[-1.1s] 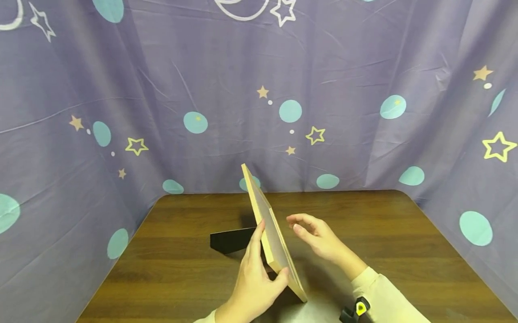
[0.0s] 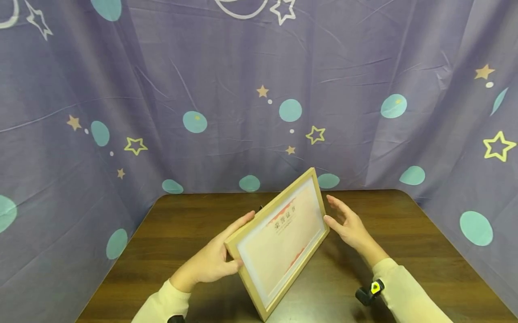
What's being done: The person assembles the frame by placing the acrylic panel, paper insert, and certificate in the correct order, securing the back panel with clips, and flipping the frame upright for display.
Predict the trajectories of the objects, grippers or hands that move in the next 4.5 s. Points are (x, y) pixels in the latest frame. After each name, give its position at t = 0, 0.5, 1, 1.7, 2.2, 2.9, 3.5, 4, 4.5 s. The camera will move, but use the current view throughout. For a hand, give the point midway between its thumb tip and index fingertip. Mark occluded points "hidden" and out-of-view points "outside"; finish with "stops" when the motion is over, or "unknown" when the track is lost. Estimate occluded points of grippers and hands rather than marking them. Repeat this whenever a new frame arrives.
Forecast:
wooden picture frame with certificate: (282, 240) (282, 236) (281, 233) (282, 231) (282, 230) (281, 229) stops
left hand: (242, 239) (238, 234) (231, 225) (232, 247) (234, 255) (228, 251) (228, 248) (227, 250) (222, 253)
right hand: (321, 207) (315, 205) (314, 205) (328, 217) (329, 221) (332, 236) (327, 242) stops

